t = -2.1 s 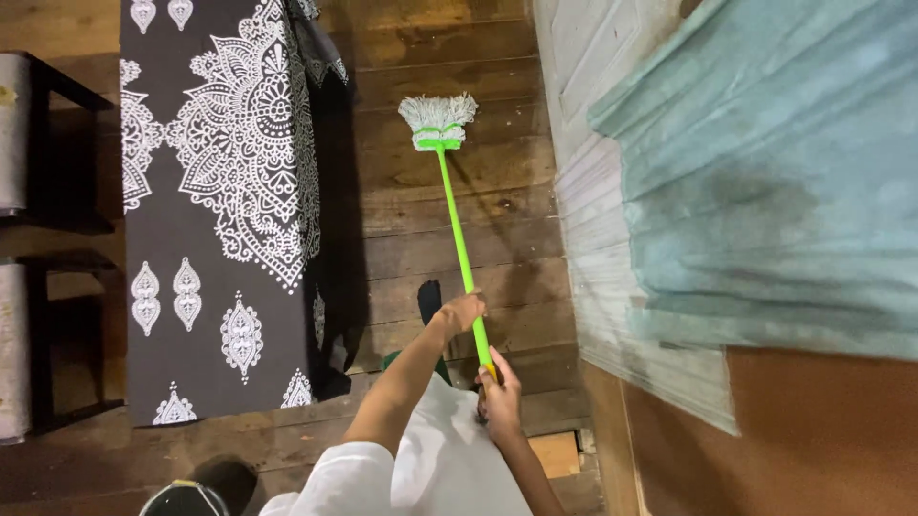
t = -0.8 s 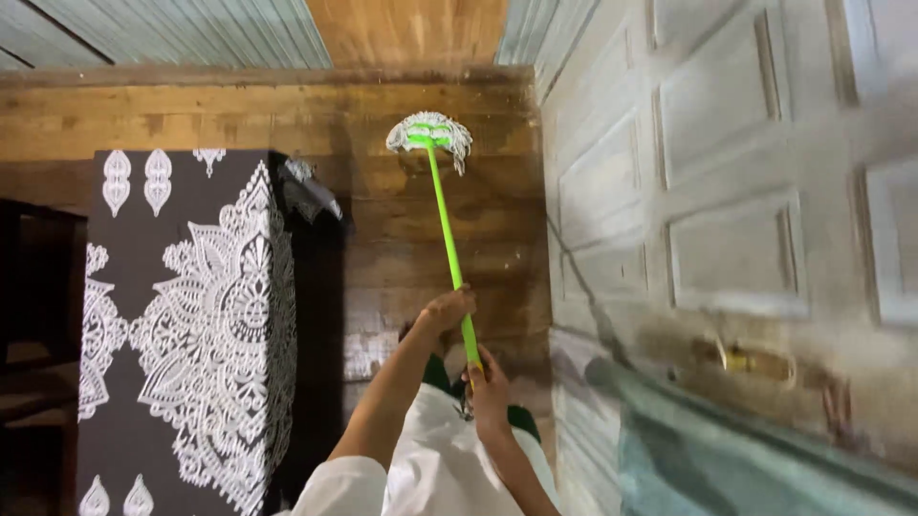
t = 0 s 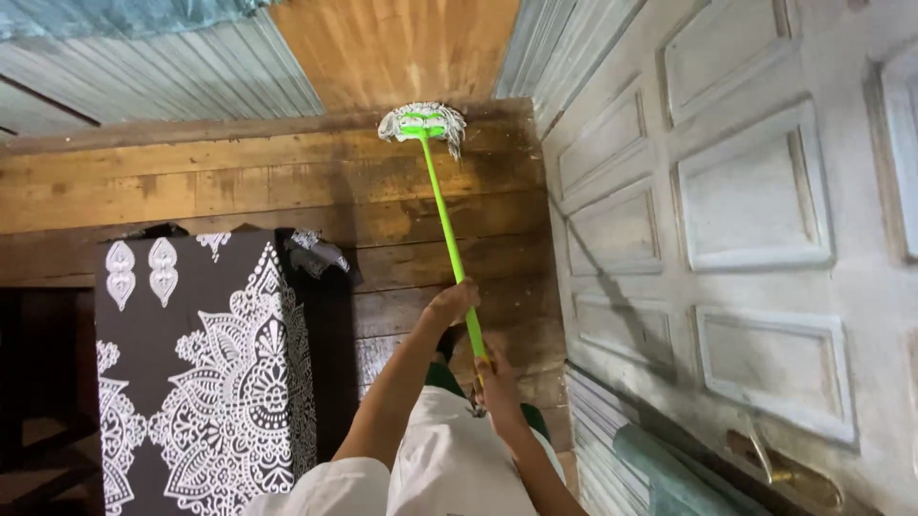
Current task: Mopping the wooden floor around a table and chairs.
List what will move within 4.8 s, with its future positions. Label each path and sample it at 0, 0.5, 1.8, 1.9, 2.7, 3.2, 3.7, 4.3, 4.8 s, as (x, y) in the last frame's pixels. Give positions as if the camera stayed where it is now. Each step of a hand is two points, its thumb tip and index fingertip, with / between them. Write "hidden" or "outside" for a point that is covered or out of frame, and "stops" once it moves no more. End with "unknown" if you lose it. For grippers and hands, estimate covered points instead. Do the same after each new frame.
green-handled string mop: (448, 229) (451, 323) outside outside (437, 438) (446, 343) (446, 243) (442, 272) (441, 361)
left hand: (465, 312)/(467, 309) (475, 396)/(476, 396) outside outside (449, 494)/(448, 501) (462, 399)/(461, 396) (464, 315)/(465, 314) (455, 341)/(458, 338) (456, 423)/(459, 422)
right hand: (477, 363)/(479, 343) (486, 488)/(490, 456) outside outside outside (465, 499)/(468, 472) (471, 377)/(470, 364) (458, 402)/(462, 378) outside/(465, 496)

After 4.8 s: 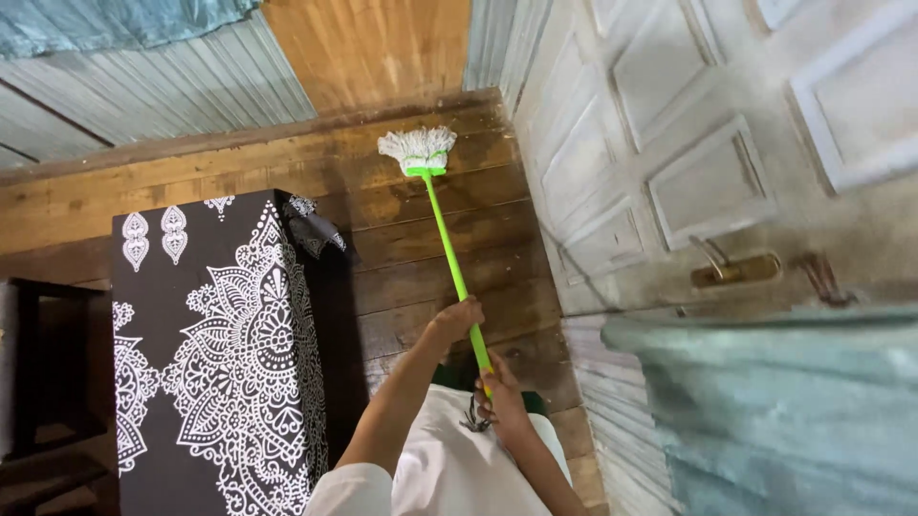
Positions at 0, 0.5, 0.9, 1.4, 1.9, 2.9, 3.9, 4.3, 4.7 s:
green-handled string mop: (449, 249) (444, 332) (460, 402) (462, 436) (436, 356) (444, 181) (441, 183) (432, 248) (422, 305)
left hand: (469, 322)/(472, 321) (450, 421)/(469, 424) (476, 487)/(486, 483) (482, 515)/(497, 510) (450, 427)/(455, 429) (460, 256)/(458, 260) (456, 262)/(462, 254) (450, 332)/(456, 325) (453, 386)/(460, 384)
right hand: (483, 372)/(484, 351) (476, 502)/(484, 473) outside outside outside/(456, 507) (458, 291)/(467, 276) (459, 291)/(468, 273) (453, 376)/(461, 357) (443, 469)/(454, 442)

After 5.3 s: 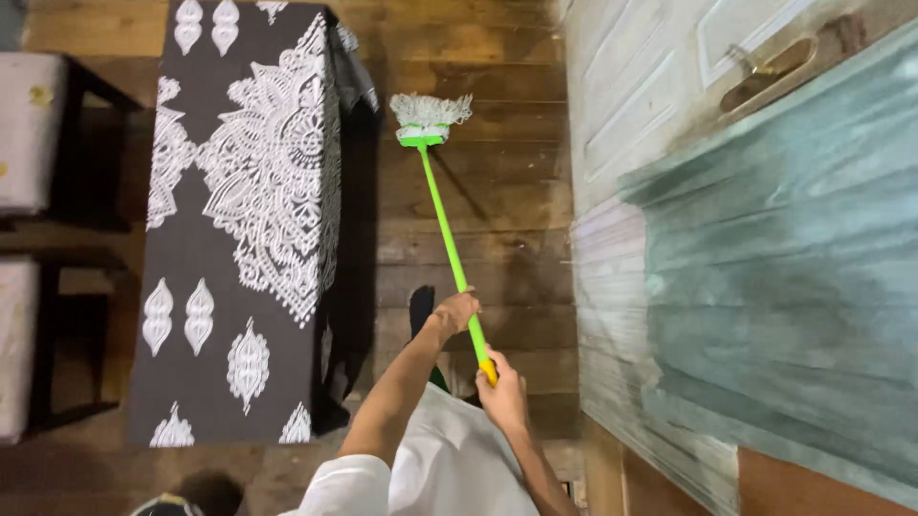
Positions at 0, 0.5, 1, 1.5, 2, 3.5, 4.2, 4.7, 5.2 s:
green-handled string mop: (445, 228) (453, 241) (447, 181) (431, 80) (409, 25) (442, 70) (481, 176) (502, 216) (472, 178)
left hand: (466, 316)/(479, 310) (482, 325)/(488, 325) (483, 256)/(486, 256) (479, 161)/(479, 163) (461, 106)/(464, 107) (492, 142)/(494, 146) (528, 258)/(536, 253) (541, 293)/(543, 292) (516, 250)/(518, 248)
right hand: (480, 369)/(487, 343) (499, 385)/(503, 360) (497, 287)/(500, 267) (500, 162)/(500, 146) (482, 83)/(480, 71) (524, 142)/(521, 128) (574, 283)/(572, 264) (594, 331)/(592, 310) (560, 267)/(556, 251)

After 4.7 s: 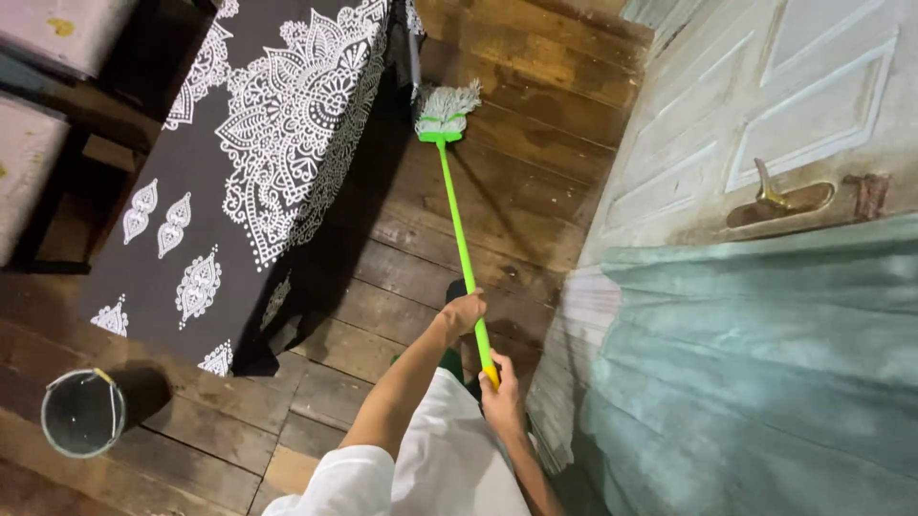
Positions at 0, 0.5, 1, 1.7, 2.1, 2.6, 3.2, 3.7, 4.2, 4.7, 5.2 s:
green-handled string mop: (458, 225) (447, 178) (447, 92) outside outside outside (458, 37) (470, 107) (479, 159) (463, 132) (445, 68)
left hand: (472, 315)/(475, 314) (468, 264)/(471, 264) (474, 183)/(474, 183) (465, 76)/(463, 79) (449, 29)/(449, 29) (461, 48)/(463, 49) (488, 141)/(491, 139) (494, 202)/(497, 202) (500, 251)/(499, 251) (477, 221)/(480, 218) (464, 161)/(468, 160)
right hand: (483, 369)/(491, 349) (479, 295)/(484, 278) (478, 191)/(485, 179) (476, 54)/(479, 42) outside (477, 18)/(478, 8) (506, 139)/(509, 126) (505, 225)/(508, 211) (511, 284)/(517, 267) (488, 242)/(494, 228) (470, 161)/(476, 149)

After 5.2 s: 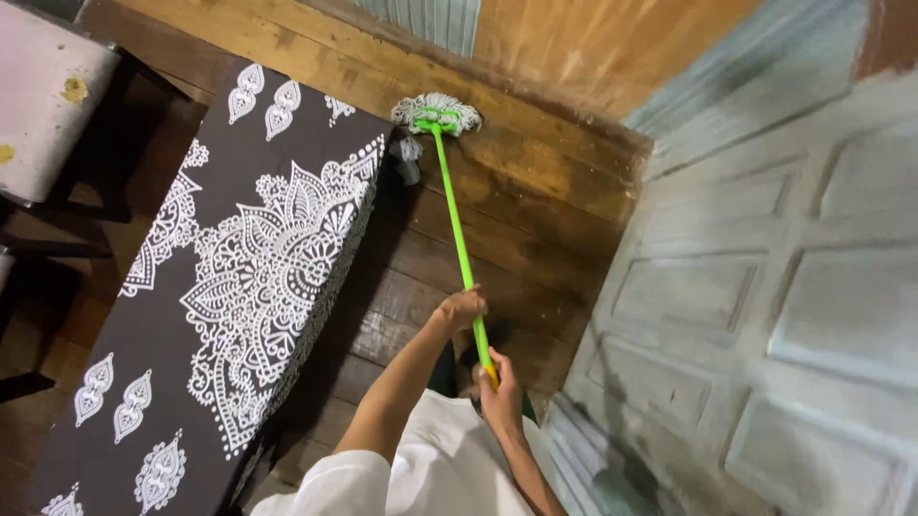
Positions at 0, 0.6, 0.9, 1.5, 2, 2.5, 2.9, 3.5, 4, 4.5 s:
green-handled string mop: (458, 229) (451, 130) (459, 129) (451, 217) (472, 313) (487, 360) (475, 327) (475, 220) (475, 140) (476, 120)
left hand: (474, 316)/(478, 315) (475, 215)/(476, 215) (478, 217)/(479, 217) (466, 302)/(467, 303) (482, 392)/(490, 393) (500, 433)/(504, 432) (488, 392)/(489, 395) (487, 304)/(489, 303) (496, 226)/(497, 228) (498, 215)/(498, 215)
right hand: (484, 370)/(491, 349) (495, 233)/(500, 216) (493, 239)/(498, 225) (469, 361)/(476, 342) (495, 478)/(504, 453) outside/(521, 510) (493, 484)/(503, 461) (498, 355)/(505, 336) (515, 250)/(520, 231) (523, 231)/(525, 217)

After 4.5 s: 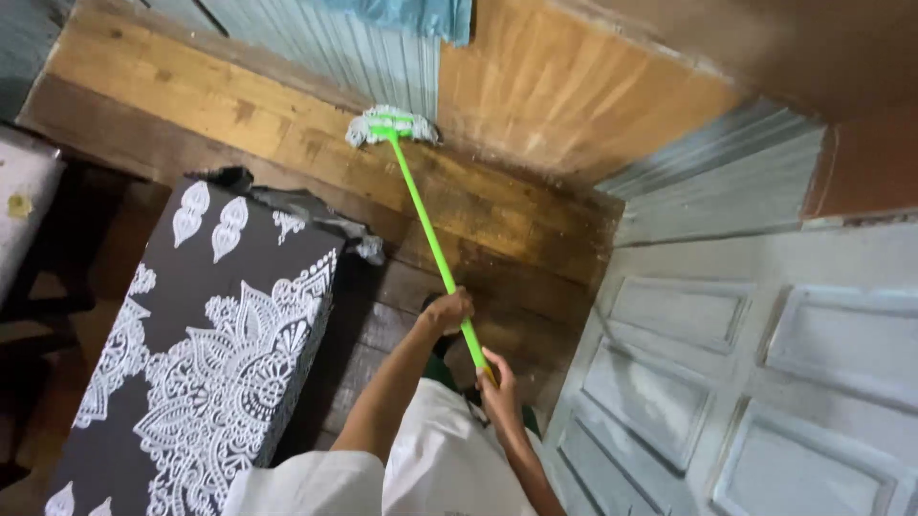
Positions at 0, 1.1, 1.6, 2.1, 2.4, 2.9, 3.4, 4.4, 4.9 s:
green-handled string mop: (429, 234) (436, 410) (427, 512) outside outside (413, 445) (424, 366) (412, 261) (399, 321)
left hand: (459, 322)/(459, 322) (459, 467)/(460, 465) outside outside outside (442, 503)/(440, 503) (453, 434)/(455, 429) (451, 339)/(457, 337) (431, 393)/(443, 386)
right hand: (479, 371)/(482, 352) outside outside outside outside outside outside/(469, 501) (459, 393)/(463, 374) (442, 462)/(446, 441)

